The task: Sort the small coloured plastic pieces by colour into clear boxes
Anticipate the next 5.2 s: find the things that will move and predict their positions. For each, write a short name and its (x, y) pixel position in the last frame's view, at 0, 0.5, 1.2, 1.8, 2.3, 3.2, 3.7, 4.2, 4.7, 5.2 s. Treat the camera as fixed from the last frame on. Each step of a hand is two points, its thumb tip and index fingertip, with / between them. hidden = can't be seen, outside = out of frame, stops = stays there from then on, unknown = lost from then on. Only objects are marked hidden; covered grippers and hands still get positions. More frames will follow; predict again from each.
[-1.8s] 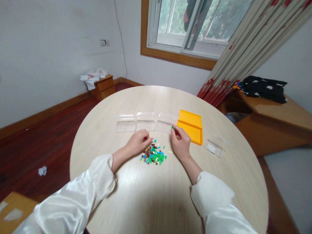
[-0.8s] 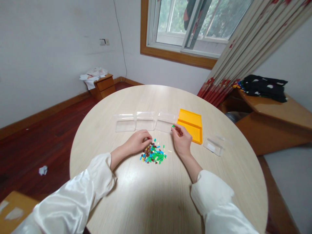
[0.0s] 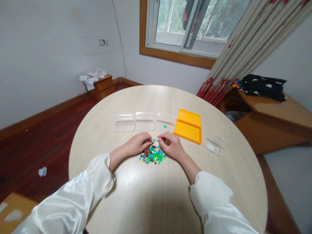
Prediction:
tiny brown plastic piece: (153, 143) (142, 127) stops
brown plastic brick: hidden hidden (151, 142) (151, 139) (139, 124) stops
small brown plastic piece: hidden (154, 146) (156, 137) (156, 137) (156, 137) (155, 138) (141, 126) hidden hidden hidden
left hand: (151, 143)/(152, 144) (141, 128)/(142, 128) (151, 144)/(153, 145) (148, 142)/(150, 142) (139, 127)/(141, 126) (155, 140)/(156, 140) (140, 127)/(140, 128) (146, 131)/(146, 132) (149, 136)/(150, 138) (144, 141)/(150, 142)
right hand: (161, 139)/(157, 139) (154, 147)/(153, 148) (157, 139)/(157, 139) (157, 139)/(156, 139) (157, 139)/(155, 138) (157, 139)/(158, 140) (157, 142)/(152, 141) (156, 141)/(155, 143) (157, 141)/(154, 142) (157, 144)/(153, 143)

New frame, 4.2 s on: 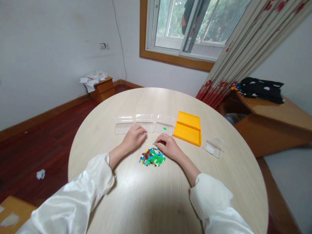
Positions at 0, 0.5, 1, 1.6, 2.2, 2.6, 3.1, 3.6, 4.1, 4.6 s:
tiny green plastic piece: hidden hidden hidden (157, 140) (171, 129) (170, 130) (169, 131) stops
left hand: (146, 133)/(146, 134) (149, 138)/(149, 140) (144, 143)/(149, 144) (148, 144)/(149, 147) (147, 142)/(150, 145) (147, 139)/(147, 141) (147, 138)/(144, 142) (151, 149)/(153, 149) (147, 149)/(150, 152) (152, 148)/(153, 149)
right hand: (156, 144)/(155, 145) (157, 143)/(154, 144) (156, 146)/(153, 146) (158, 140)/(156, 141) (172, 130)/(169, 127) (160, 140)/(157, 140) (158, 145)/(154, 146) (155, 148)/(152, 149) (158, 149)/(154, 149) (155, 146)/(153, 147)

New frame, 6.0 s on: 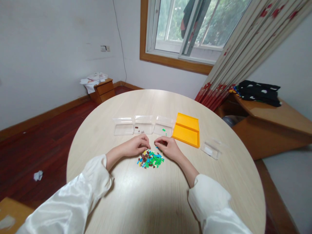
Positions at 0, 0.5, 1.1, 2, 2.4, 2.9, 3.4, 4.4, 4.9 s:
dark brown plastic piece: (155, 143) (155, 143) (151, 143) (137, 129) stops
green plastic piece: hidden hidden hidden hidden hidden hidden (152, 152) (154, 146) (163, 132)
left hand: (147, 148)/(150, 151) (148, 143)/(149, 145) (150, 142)/(150, 143) (140, 130)/(141, 129) (146, 136)/(144, 139) (144, 142)/(147, 144) (145, 149)/(147, 151) (147, 151)/(151, 152) (148, 151)/(150, 154)
right hand: (156, 144)/(154, 144) (156, 144)/(154, 144) (153, 144)/(153, 145) (151, 148)/(150, 150) (153, 144)/(151, 145) (160, 144)/(157, 145) (153, 154)/(152, 153) (155, 146)/(155, 147) (171, 132)/(170, 128)

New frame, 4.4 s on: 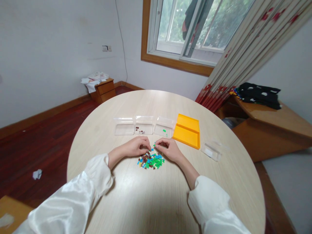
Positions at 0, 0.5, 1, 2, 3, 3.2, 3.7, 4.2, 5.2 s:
green plastic piece: (155, 146) (163, 132) stops
brown plastic brick: hidden hidden hidden hidden hidden hidden (150, 153) (144, 145) (144, 128)
left hand: (147, 151)/(151, 153) (148, 151)/(150, 154) (150, 148)/(150, 150) (146, 141)/(146, 143) (145, 143)/(146, 146) (145, 145)/(147, 147) (148, 155)/(152, 156) (146, 149)/(146, 150) (140, 132)/(142, 129)
right hand: (155, 146)/(155, 147) (171, 132)/(170, 129) (167, 136)/(163, 133) (165, 136)/(164, 137) (163, 138)/(160, 138) (163, 140)/(159, 141) stops

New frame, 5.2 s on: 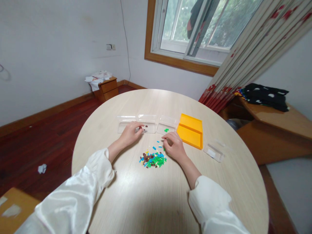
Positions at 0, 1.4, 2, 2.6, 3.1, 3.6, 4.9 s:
brown plastic brick: hidden (145, 148) (144, 144) (144, 142) (144, 125) stops
left hand: (143, 130)/(145, 128) (142, 148)/(147, 150) (141, 146)/(144, 147) (142, 145)/(145, 146) (142, 127)/(143, 127) (144, 143)/(146, 145) (141, 143)/(141, 147)

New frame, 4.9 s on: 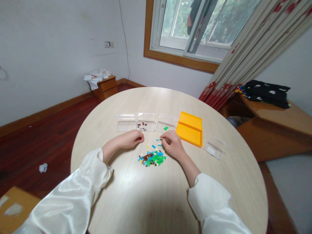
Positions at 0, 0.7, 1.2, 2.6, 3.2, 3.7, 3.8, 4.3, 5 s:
small brown plastic piece: (143, 140) (142, 138) (142, 137) (142, 125) stops
left hand: (140, 141)/(140, 146) (138, 140)/(141, 142) (138, 139)/(140, 141) (143, 141)/(147, 143) (143, 143)/(147, 146) (147, 146)/(146, 148) (151, 147)/(150, 149) (153, 151)/(157, 153) (153, 146)/(154, 145)
right hand: (163, 139)/(160, 140) (163, 139)/(160, 140) (163, 139)/(160, 141) (164, 138)/(161, 140) (163, 141)/(158, 142) (164, 142)/(161, 145) (164, 142)/(161, 146) (169, 148)/(164, 149) (164, 141)/(162, 142)

